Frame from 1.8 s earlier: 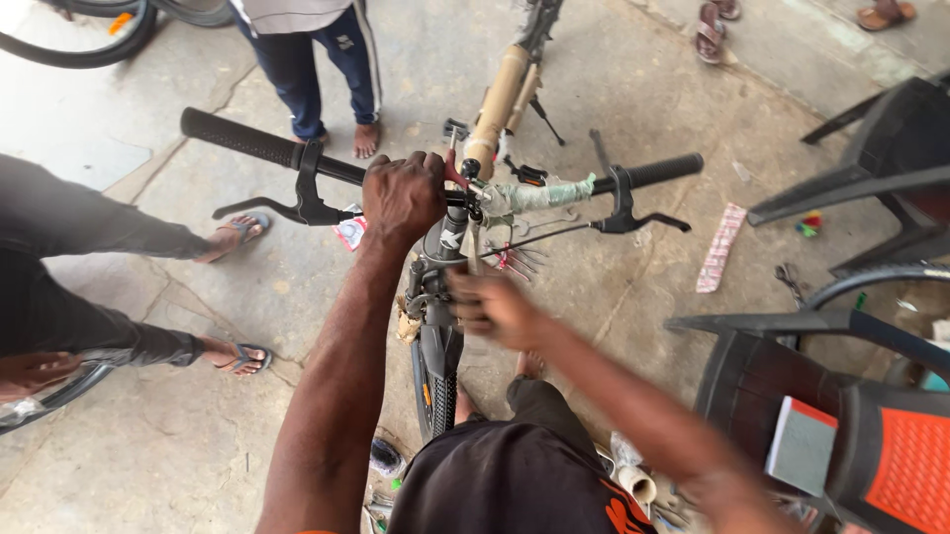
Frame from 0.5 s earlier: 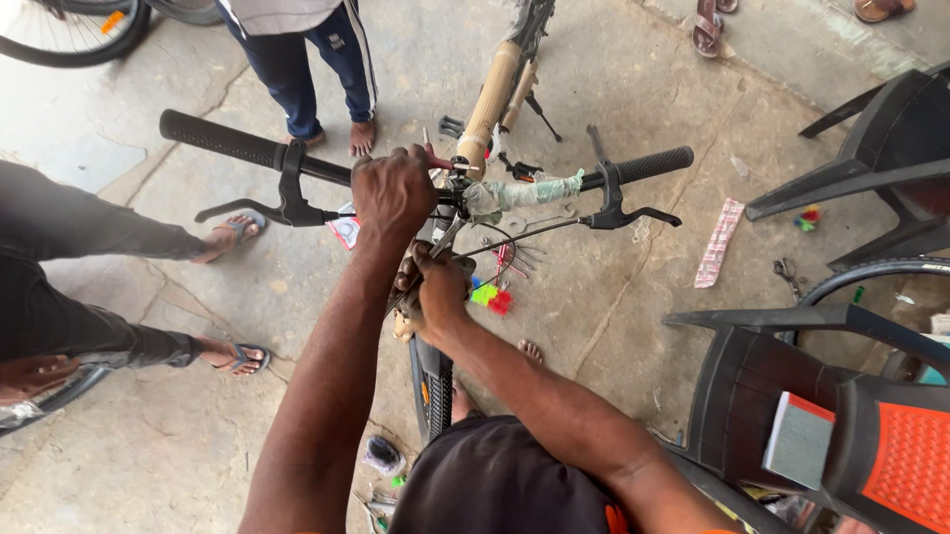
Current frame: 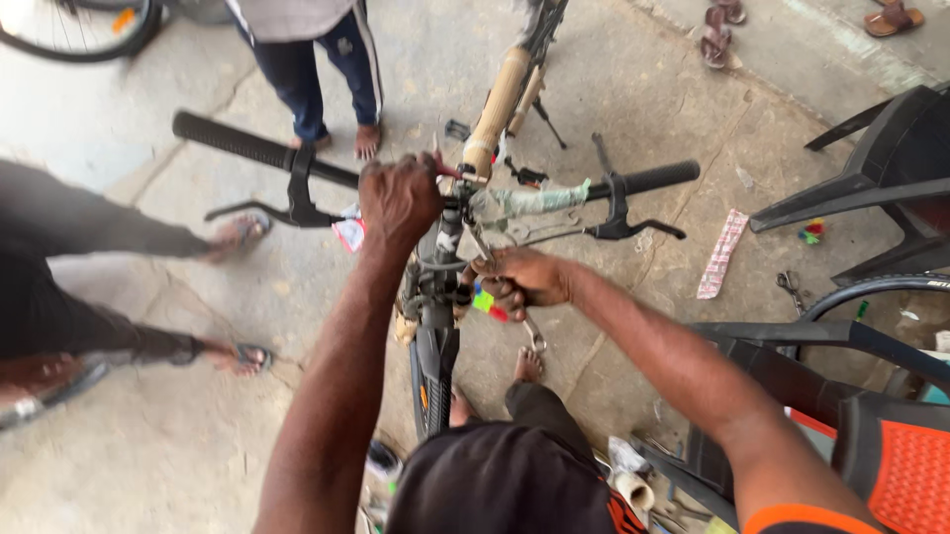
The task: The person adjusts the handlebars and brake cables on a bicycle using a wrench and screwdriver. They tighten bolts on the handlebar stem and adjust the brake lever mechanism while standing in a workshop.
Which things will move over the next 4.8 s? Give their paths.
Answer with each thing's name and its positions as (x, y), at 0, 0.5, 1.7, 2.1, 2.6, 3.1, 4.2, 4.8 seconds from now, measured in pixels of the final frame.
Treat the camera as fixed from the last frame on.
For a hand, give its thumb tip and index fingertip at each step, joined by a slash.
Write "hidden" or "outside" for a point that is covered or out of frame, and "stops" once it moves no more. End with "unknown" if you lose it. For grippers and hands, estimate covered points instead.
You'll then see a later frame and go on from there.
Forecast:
silver combination wrench: (502, 282) (437, 277) (443, 276) (446, 268) (430, 280) (442, 288) (494, 309) (525, 274)
red-handled screwdriver: (445, 169) (449, 176) (449, 175) (459, 172) (464, 171) (468, 188) (471, 220) (464, 221)
bicycle with wrapped frame and black handlebars: (457, 205) (459, 213) (456, 210) (466, 209) (459, 211) (460, 223) (432, 221) (436, 228)
left hand: (435, 163)/(427, 181) (428, 177)/(426, 187) (427, 170)/(425, 185) (441, 165)/(436, 177) (442, 172)/(435, 184) (445, 182)/(443, 187) (468, 224)/(463, 219) (464, 222)/(464, 216)
right hand: (478, 272)/(475, 292) (425, 260)/(419, 265) (437, 255)/(429, 255) (436, 252)/(437, 263) (417, 269)/(417, 266) (412, 288)/(419, 303) (504, 332)/(510, 315) (537, 271)/(534, 260)

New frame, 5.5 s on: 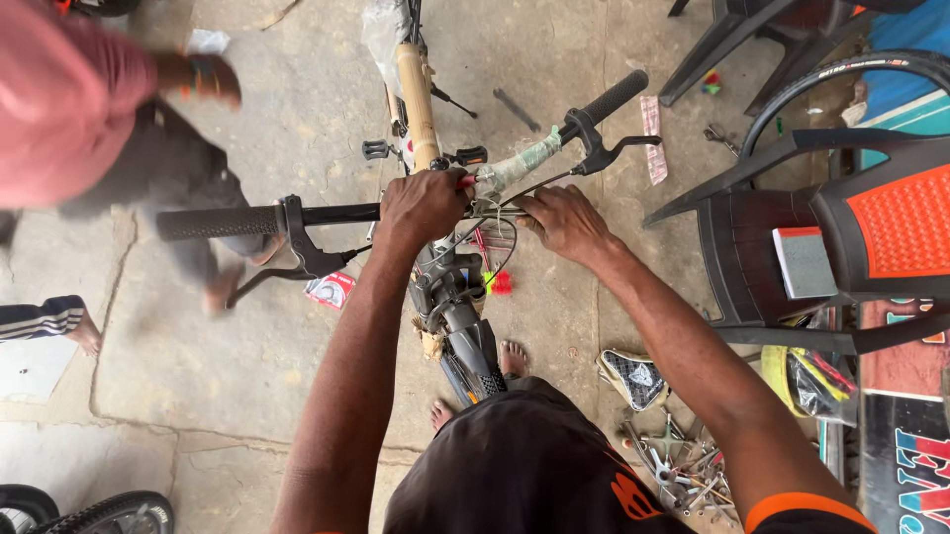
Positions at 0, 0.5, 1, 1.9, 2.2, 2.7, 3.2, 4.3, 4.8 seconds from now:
silver combination wrench: (520, 218) (518, 225) (511, 262) (508, 259) (498, 272) (494, 276) (524, 254) (518, 211) (516, 206)
right hand: (518, 220)/(519, 202) (513, 236)/(520, 224) (526, 282)/(520, 253) (515, 272)/(512, 251) (499, 287)/(491, 255) (496, 292)/(502, 256) (544, 281)/(540, 261) (526, 212)/(513, 200) (527, 205)/(516, 197)

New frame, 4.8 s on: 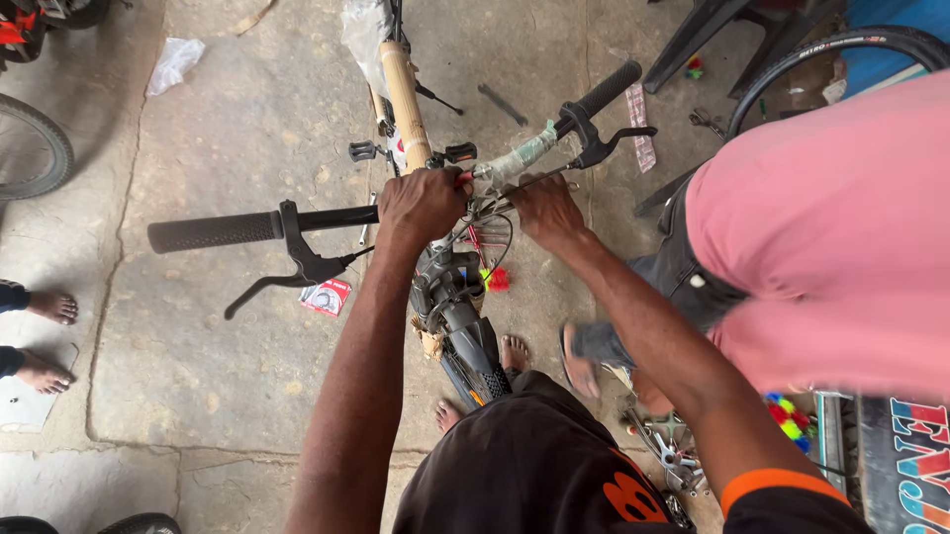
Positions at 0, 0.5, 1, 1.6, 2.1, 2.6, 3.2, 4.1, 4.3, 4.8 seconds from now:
silver combination wrench: (509, 200) (507, 256) (508, 242) (524, 248) (531, 206) (524, 203) (467, 345) (431, 291) (427, 261) (417, 279)
right hand: (519, 199)/(508, 192) (508, 264)/(512, 262) (513, 253)/(513, 234) (525, 254)/(538, 243) (548, 188)/(548, 177) (522, 212)/(515, 206) (467, 319)/(461, 327) (431, 258)/(421, 266) (407, 253)/(404, 254) (384, 276)/(386, 278)

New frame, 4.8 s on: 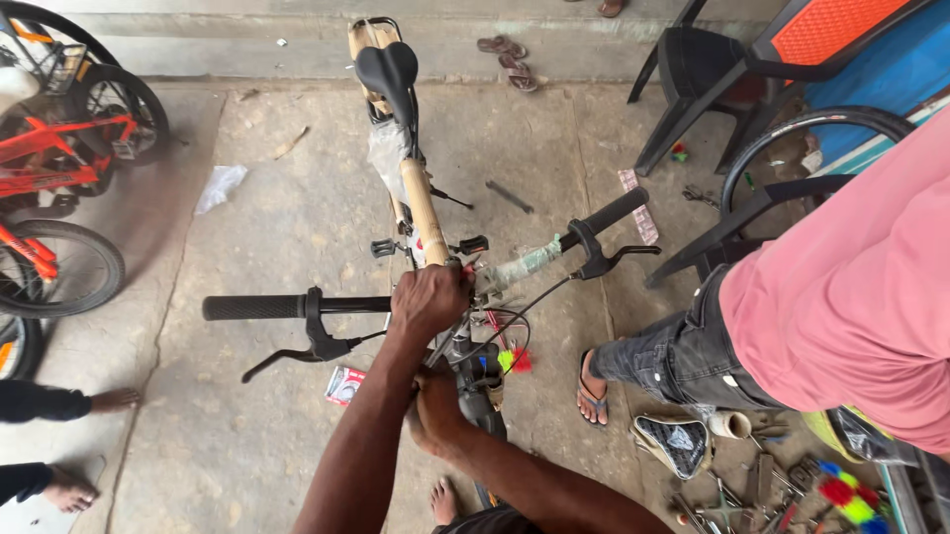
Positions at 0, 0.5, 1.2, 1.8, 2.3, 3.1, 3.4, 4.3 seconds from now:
silver combination wrench: (432, 360) (497, 358) (463, 357) (432, 343) (430, 365) (457, 362) (433, 346) (438, 374)
red-handled screwdriver: (468, 271) (463, 262) (465, 258) (454, 251) (464, 256) (459, 256) (456, 259) (414, 269)
left hand: (471, 266)/(455, 281) (470, 270)/(455, 276) (470, 269)/(451, 280) (467, 255)/(451, 260) (466, 270)/(451, 274) (459, 269)/(447, 271) (456, 268)/(442, 273) (400, 266)/(408, 270)
right hand: (402, 359)/(404, 360) (485, 339)/(467, 353) (453, 342)/(443, 342) (419, 333)/(417, 335) (427, 336)/(429, 341) (449, 347)/(439, 346) (420, 331)/(416, 334) (431, 339)/(443, 336)

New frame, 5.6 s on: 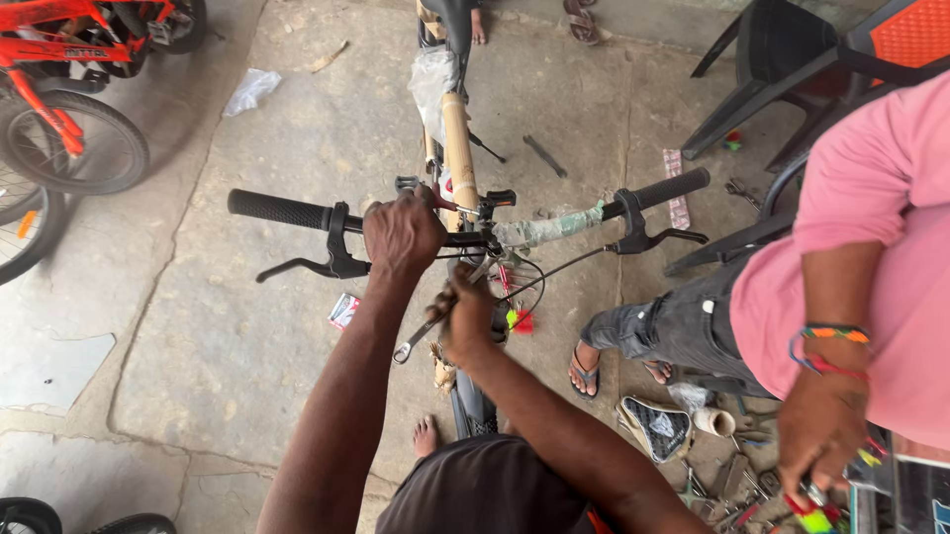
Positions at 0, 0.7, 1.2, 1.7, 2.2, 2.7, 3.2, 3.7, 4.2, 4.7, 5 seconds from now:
silver combination wrench: (444, 309) (510, 323) (461, 311) (465, 309) (446, 313) (443, 288) (450, 302) (505, 326) (451, 309) (445, 310) (505, 334)
right hand: (455, 274)/(456, 278) (496, 293)/(482, 308) (464, 281)/(456, 286) (458, 285)/(457, 289) (449, 286)/(442, 287) (442, 262)/(438, 265) (434, 289)/(442, 292) (499, 305)/(486, 320) (450, 286)/(444, 295) (437, 285)/(440, 293) (501, 318)/(487, 329)

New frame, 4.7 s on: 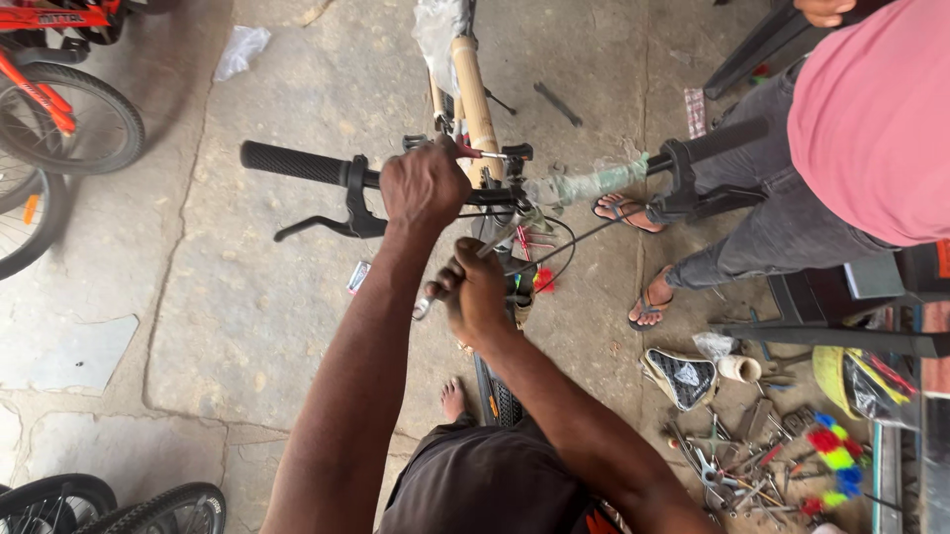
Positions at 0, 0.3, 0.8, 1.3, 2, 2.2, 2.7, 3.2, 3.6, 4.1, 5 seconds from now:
silver combination wrench: (466, 268) (531, 290) (467, 272) (466, 248) (488, 271) (467, 275) (487, 274) (560, 265) (513, 281) (465, 265) (508, 275)
left hand: (442, 161)/(451, 159) (441, 157)/(454, 159) (440, 158)/(454, 158) (446, 151)/(451, 158) (445, 138)/(445, 158) (444, 141)/(447, 161) (433, 145)/(442, 152) (438, 160)/(447, 162) (445, 146)/(448, 159) stops
right hand: (457, 242)/(460, 251) (527, 274)/(512, 287) (465, 252)/(461, 256) (452, 234)/(451, 240) (481, 253)/(473, 260) (467, 243)/(461, 245) (501, 248)/(492, 236) (543, 247)/(545, 258) (510, 262)/(502, 247) (468, 242)/(477, 228) (497, 253)/(488, 266)

